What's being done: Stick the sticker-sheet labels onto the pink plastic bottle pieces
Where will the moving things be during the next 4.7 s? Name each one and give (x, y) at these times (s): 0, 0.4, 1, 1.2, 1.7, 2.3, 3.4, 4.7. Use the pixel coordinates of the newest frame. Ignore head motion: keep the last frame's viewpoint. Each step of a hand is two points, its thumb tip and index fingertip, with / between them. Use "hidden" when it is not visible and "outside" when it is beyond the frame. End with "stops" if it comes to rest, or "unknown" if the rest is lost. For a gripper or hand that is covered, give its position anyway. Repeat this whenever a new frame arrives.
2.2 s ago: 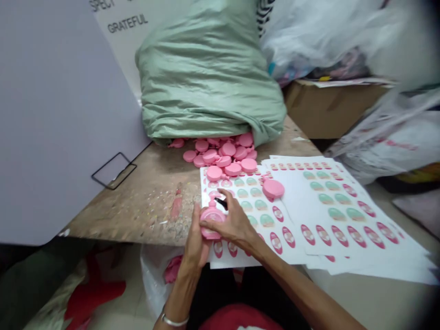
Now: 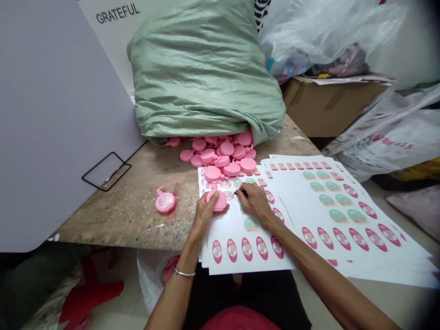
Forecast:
pink plastic bottle piece: (217, 201) (216, 201) (216, 200) (216, 201) (218, 204) (217, 206) (216, 207) (167, 202)
pink plastic bottle piece: (212, 173) (212, 173) (212, 173) (212, 173) (212, 173) (212, 173) (212, 173) (212, 206)
small black blade tool: (240, 192) (247, 189) (239, 192) (241, 192) (238, 195) (236, 199) (235, 199) (229, 185)
left hand: (219, 192)/(218, 193) (218, 191)/(218, 193) (218, 192)/(218, 193) (217, 192)/(218, 193) (204, 190)/(220, 191) (203, 191)/(222, 192) (223, 200)/(223, 194) (213, 204)/(213, 196)
right hand: (238, 191)/(240, 195) (238, 188)/(243, 190) (233, 192)/(237, 193) (232, 191)/(238, 192) (229, 195)/(226, 192) (227, 199)/(225, 195) (229, 199)/(225, 194) (223, 188)/(227, 196)

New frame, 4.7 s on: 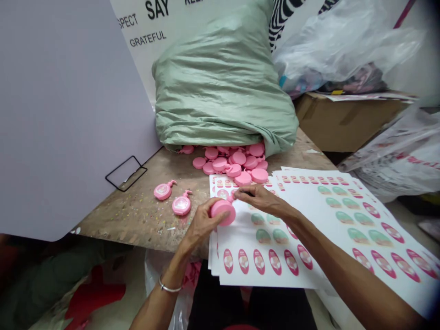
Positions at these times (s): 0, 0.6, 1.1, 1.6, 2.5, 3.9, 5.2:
pink plastic bottle piece: (223, 213) (210, 198) (210, 199) (214, 202) (223, 211) (223, 209) (196, 196)
small black blade tool: (242, 192) (235, 200) (235, 201) (242, 194) (244, 207) (244, 205) (249, 186)
left hand: (226, 210)/(226, 202) (213, 190)/(214, 191) (213, 191)/(215, 192) unknown
right hand: (236, 195)/(239, 204) (235, 200)/(235, 202) (230, 201)/(234, 201) (233, 193)/(239, 197) (233, 205)/(230, 201) (232, 203)/(230, 198) (239, 191)/(248, 178)

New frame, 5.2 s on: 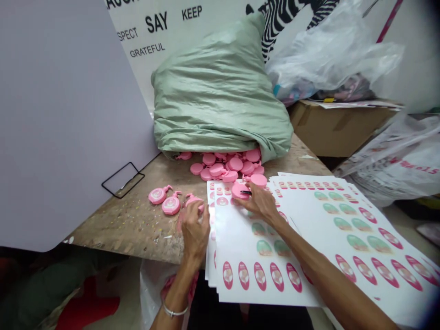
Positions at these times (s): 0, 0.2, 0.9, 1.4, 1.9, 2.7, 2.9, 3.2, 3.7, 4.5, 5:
pink plastic bottle piece: (241, 191) (237, 210) (247, 246) (243, 244) (225, 210) (222, 209) (226, 209) (227, 211) (227, 212) (232, 214) (194, 203)
small black blade tool: (246, 192) (247, 214) (253, 220) (261, 214) (246, 203) (257, 196) (252, 203) (249, 209) (250, 209) (243, 196) (238, 200)
left hand: (209, 205)/(208, 202) (233, 211)/(234, 210) (249, 241)/(248, 228) (247, 232)/(245, 232) (231, 201)/(228, 201) (224, 197)/(226, 200) (214, 193)/(227, 197) (213, 196)/(229, 198) (212, 196)/(228, 196) (223, 204)/(226, 205) (193, 194)/(193, 196)
right hand: (236, 197)/(245, 184) (235, 220)/(243, 203) (246, 220)/(243, 226) (261, 209)/(261, 219) (246, 203)/(246, 206) (245, 196)/(248, 200) (242, 201)/(238, 199) (237, 207)/(234, 203) (237, 207)/(234, 203) (230, 205)/(240, 187) (227, 189)/(236, 178)

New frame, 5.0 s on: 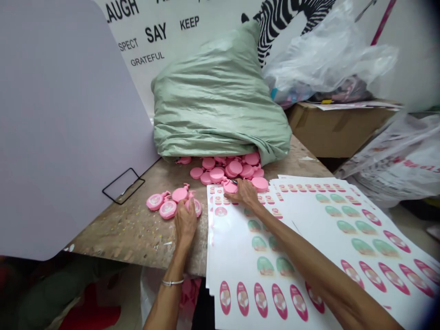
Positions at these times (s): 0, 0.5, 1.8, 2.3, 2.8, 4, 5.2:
pink plastic bottle piece: (195, 208) (203, 198) stops
pink plastic bottle piece: (230, 188) (224, 212) (215, 215) (214, 215) (208, 216) (221, 226) (222, 227)
small black blade tool: (238, 205) (233, 209) (233, 209) (229, 204) hidden (240, 218) (241, 218)
left hand: (193, 200)/(193, 201) (220, 204)/(222, 202) (218, 205)/(219, 204) (215, 206)/(217, 205) (208, 206)/(209, 204) (208, 210)/(224, 210) (217, 213)/(225, 210)
right hand: (227, 194)/(237, 182) (220, 219)/(224, 206) (229, 209)/(232, 209) (223, 203)/(232, 207) unknown

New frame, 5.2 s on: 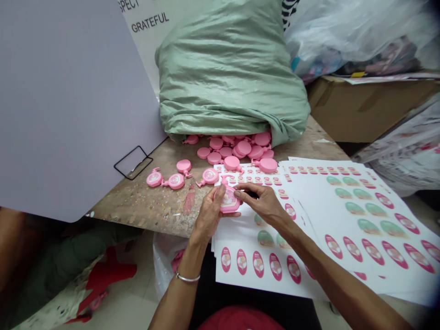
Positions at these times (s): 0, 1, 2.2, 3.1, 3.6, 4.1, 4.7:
pink plastic bottle piece: (228, 199) (198, 177) (189, 182) stops
pink plastic bottle piece: (232, 162) (232, 162) (245, 185) (227, 207) (226, 207) (213, 201) (232, 227)
printed sticker sheet: (258, 223) (258, 223) (255, 220) (344, 227) (359, 219) (351, 210) (351, 210)
small black blade tool: (248, 192) (241, 169) (278, 261) outside (435, 290) (314, 215) (259, 218)
left hand: (225, 186)/(233, 185) (198, 170)/(196, 172) (252, 189)/(248, 177) (234, 203)/(233, 202) (233, 203)/(233, 201) (220, 196)/(221, 196) (237, 217)/(237, 216)
right hand: (235, 192)/(234, 190) (240, 170)/(243, 168) (285, 280)/(274, 251) outside/(436, 287) outside/(422, 265) (321, 216)/(317, 218) (260, 215)/(260, 219)

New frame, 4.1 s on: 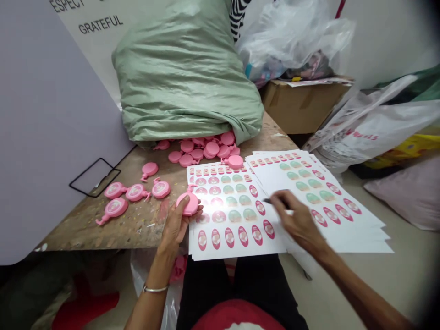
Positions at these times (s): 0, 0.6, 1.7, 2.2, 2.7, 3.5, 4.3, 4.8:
pink plastic bottle piece: (187, 204) (207, 226) (209, 220) (209, 219) (207, 220) (196, 219) (161, 204) (161, 204)
pink plastic bottle piece: (235, 161) (235, 161) (235, 161) (235, 161) (235, 161) (235, 161) (207, 194) (201, 199)
small black blade tool: (269, 201) (230, 212) (227, 213) (227, 213) (227, 212) (221, 193) (215, 198) (215, 212)
left hand: (191, 199)/(193, 198) (208, 216)/(210, 215) (195, 211)/(208, 209) (195, 211)/(208, 208) (191, 210)/(208, 207) (184, 211)/(192, 213) (209, 201)/(203, 184) (201, 195)/(199, 193)
right hand: (273, 200)/(272, 203) (231, 210)/(231, 213) (216, 214)/(214, 212) (217, 214)/(215, 211) (216, 214)/(215, 211) (211, 200)/(219, 184) (203, 201)/(208, 199) (214, 211)/(215, 213)

